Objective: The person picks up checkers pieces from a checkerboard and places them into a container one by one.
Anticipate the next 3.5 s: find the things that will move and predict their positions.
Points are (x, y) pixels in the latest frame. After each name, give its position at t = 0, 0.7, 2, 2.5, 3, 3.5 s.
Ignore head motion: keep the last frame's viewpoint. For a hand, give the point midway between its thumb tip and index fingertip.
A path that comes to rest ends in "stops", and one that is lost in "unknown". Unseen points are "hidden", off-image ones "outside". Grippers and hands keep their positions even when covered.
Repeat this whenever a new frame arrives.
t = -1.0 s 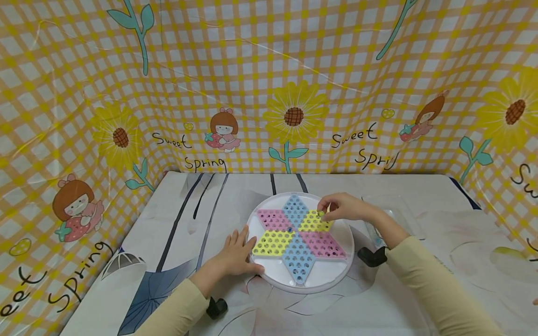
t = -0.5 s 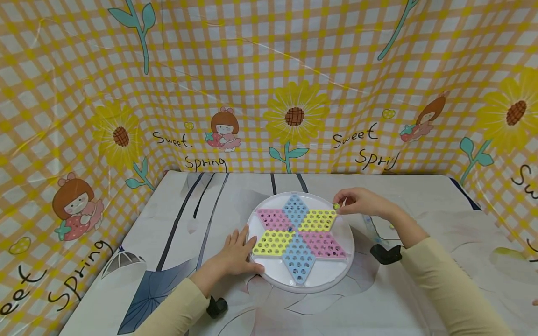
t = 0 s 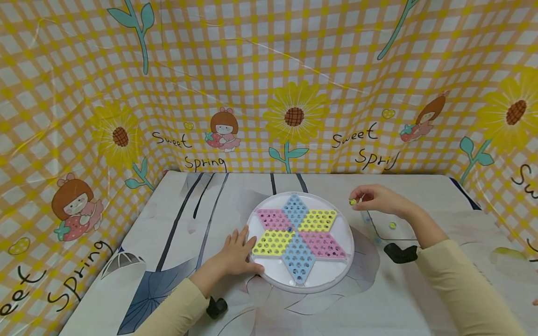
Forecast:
yellow marble: (353, 202) (380, 202) (402, 209) (379, 224) hidden hidden
right hand: (364, 204) (390, 203) (411, 207) (398, 202) (354, 205) (324, 211)

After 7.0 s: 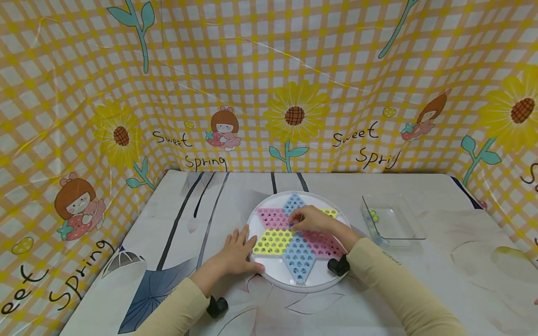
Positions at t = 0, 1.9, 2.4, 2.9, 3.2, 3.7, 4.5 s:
dark blue marble: (291, 227) (322, 200) (342, 195) (359, 195) (369, 197) (385, 201) (395, 210)
right hand: (304, 226) (334, 202) (353, 197) (370, 197) (378, 198) (393, 201) (402, 211)

